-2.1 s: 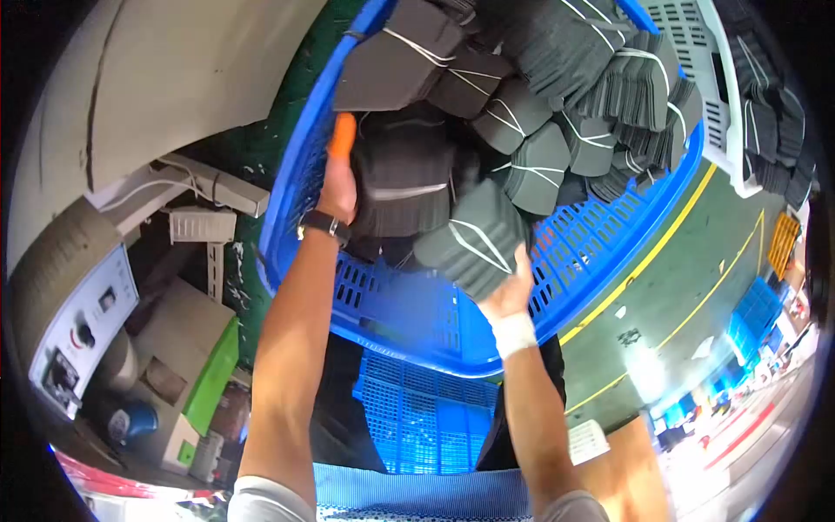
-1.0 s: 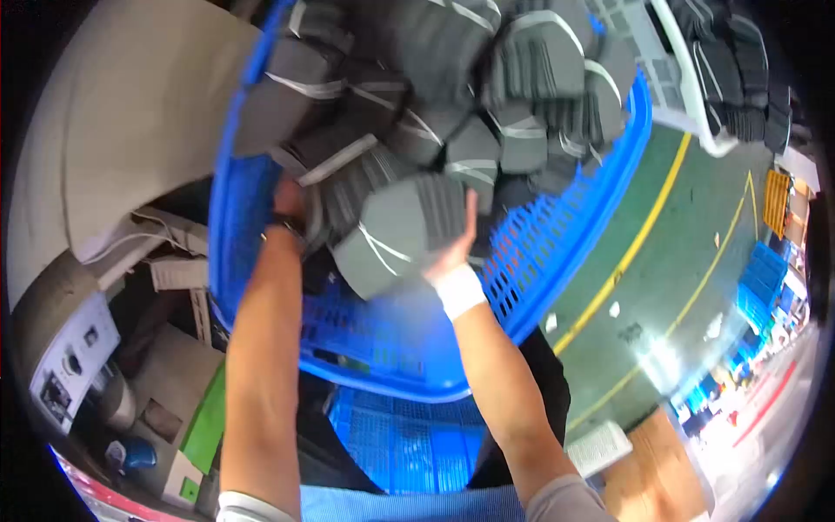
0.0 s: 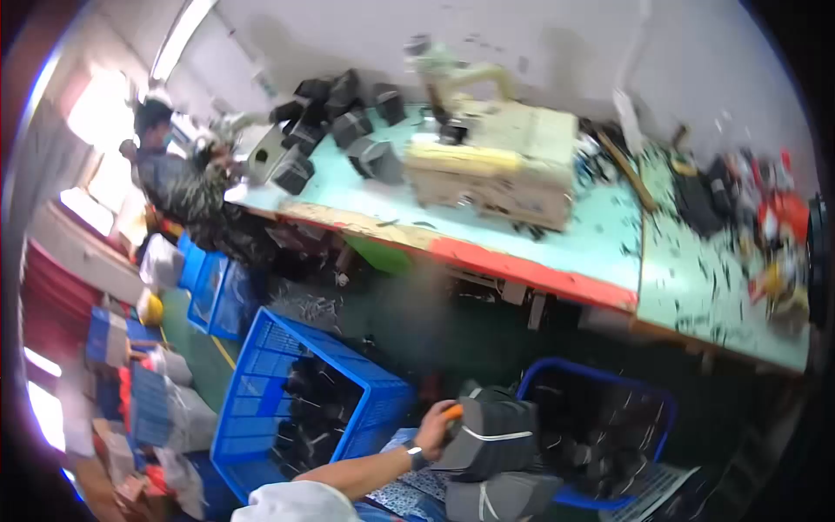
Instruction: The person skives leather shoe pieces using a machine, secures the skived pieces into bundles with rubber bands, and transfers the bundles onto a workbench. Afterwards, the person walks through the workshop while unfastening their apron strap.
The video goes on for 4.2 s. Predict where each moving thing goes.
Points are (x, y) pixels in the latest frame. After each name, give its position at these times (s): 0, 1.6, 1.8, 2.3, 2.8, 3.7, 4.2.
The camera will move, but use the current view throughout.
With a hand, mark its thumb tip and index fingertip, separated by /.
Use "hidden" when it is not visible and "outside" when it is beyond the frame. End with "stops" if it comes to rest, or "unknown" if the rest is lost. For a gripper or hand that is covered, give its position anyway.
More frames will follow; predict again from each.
bundle of dark leather pieces: hidden (554, 385) (553, 387) (490, 408) (426, 368) (436, 353) (425, 366)
small bundle of grey leather pieces: (585, 452) (585, 452) (586, 452) (556, 421) (449, 402) (452, 393) (481, 421)
bundle of grey leather pieces: (600, 434) (600, 434) (600, 434) (600, 434) (600, 434) (540, 405) (530, 456)

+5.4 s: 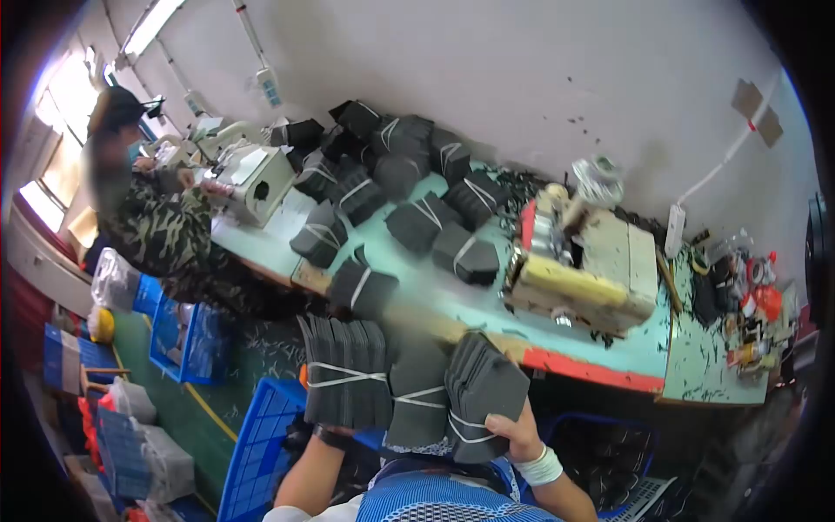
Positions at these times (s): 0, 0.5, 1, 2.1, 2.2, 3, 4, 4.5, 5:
thick bundle of dark leather pieces: (363, 287) (363, 287) (370, 284) (406, 114) (406, 114) hidden hidden hidden hidden
bundle of grey leather pieces: (466, 254) (466, 254) (460, 256) (400, 189) (400, 189) hidden hidden hidden hidden
bundle of dark leather pieces: (346, 373) (350, 160) (329, 177) (329, 177) (329, 177) hidden hidden hidden hidden
small bundle of grey leather pieces: (417, 391) (369, 133) (369, 133) (369, 133) (369, 133) hidden hidden hidden hidden
bundle of grey leather pieces: (485, 395) (443, 137) (443, 144) (443, 144) (443, 144) hidden hidden hidden hidden
small bundle of dark leather pieces: (320, 238) (320, 238) (320, 238) (332, 230) (342, 240) (438, 147) hidden hidden hidden
large blue rectangular crate: (280, 450) (280, 450) (280, 450) (280, 450) (280, 450) outside (307, 504) outside hidden
left hand: (330, 376)/(345, 353) (328, 158)/(328, 153) (358, 305)/(373, 255) (331, 248)/(321, 205) (334, 251)/(332, 206) (429, 181)/(437, 167) (640, 359)/(631, 354) outside outside
right hand: (490, 420)/(510, 352) (417, 151)/(440, 130) (453, 263)/(455, 214) (464, 291)/(474, 277) (462, 269)/(476, 251) (392, 500)/(386, 504) outside outside outside

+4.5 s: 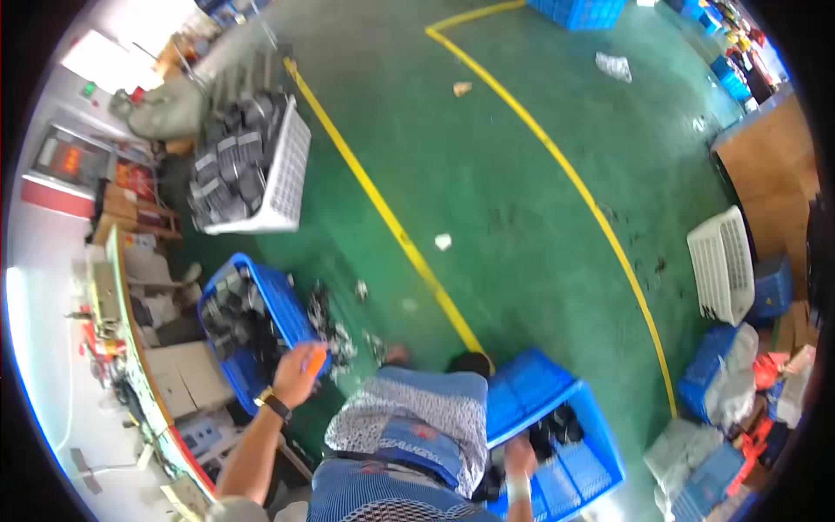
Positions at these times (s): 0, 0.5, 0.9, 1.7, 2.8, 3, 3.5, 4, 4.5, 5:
large blue rectangular crate: (548, 437) hidden hidden hidden (346, 367) (346, 367) (346, 367) (346, 367) (346, 367) hidden
left hand: (319, 354)/(322, 349) (427, 260)/(437, 267) (417, 87)/(420, 97) outside/(353, 0) outside outside outside outside (167, 26)/(168, 25) (133, 61)/(132, 62)
right hand: (508, 456)/(509, 454) (636, 272)/(621, 255) (613, 140)/(605, 127) outside outside outside outside outside (172, 18)/(172, 19) (140, 52)/(141, 54)

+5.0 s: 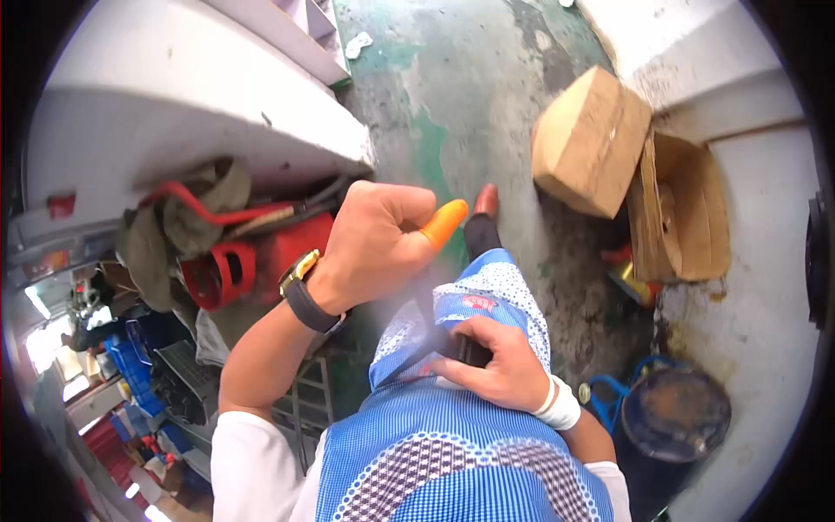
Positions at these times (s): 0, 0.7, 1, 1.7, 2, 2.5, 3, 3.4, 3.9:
left hand: (453, 216)/(397, 233) outside outside unknown
right hand: (435, 372)/(453, 344) outside outside unknown

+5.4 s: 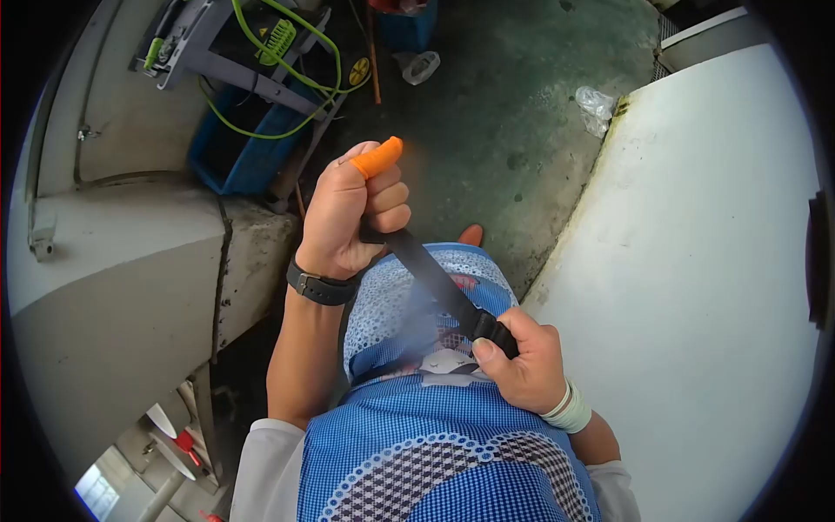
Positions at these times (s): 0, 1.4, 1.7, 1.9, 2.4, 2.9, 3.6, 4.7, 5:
left hand: (383, 144)/(375, 161) (495, 284)/(483, 232) (523, 353)/(514, 310) (525, 318)/(521, 273) (448, 137)/(438, 182) (396, 159)/(406, 200) (501, 30)/(494, 51) outside outside
right hand: (470, 345)/(493, 342) (534, 237)/(514, 259) (566, 154)/(583, 198) (528, 108)/(558, 169) (488, 293)/(495, 232) (492, 315)/(501, 283) (499, 158)/(509, 150) outside outside

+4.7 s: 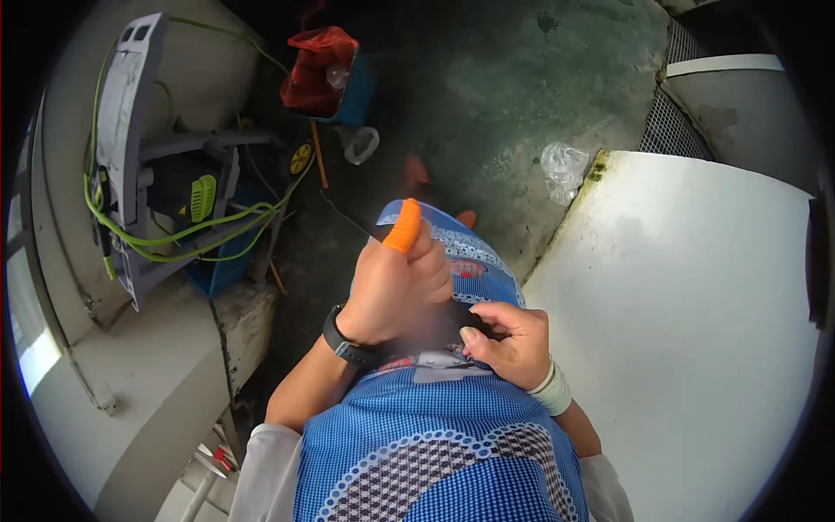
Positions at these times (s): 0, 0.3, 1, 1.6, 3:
left hand: (401, 207)/(403, 257) (473, 235)/(486, 238) (548, 174)/(581, 172) (576, 156)/(570, 173) (576, 143)/(582, 153)
right hand: (468, 330)/(470, 313) (522, 234)/(531, 216) (621, 180)/(617, 150) (610, 153)/(606, 133) (601, 144)/(599, 124)

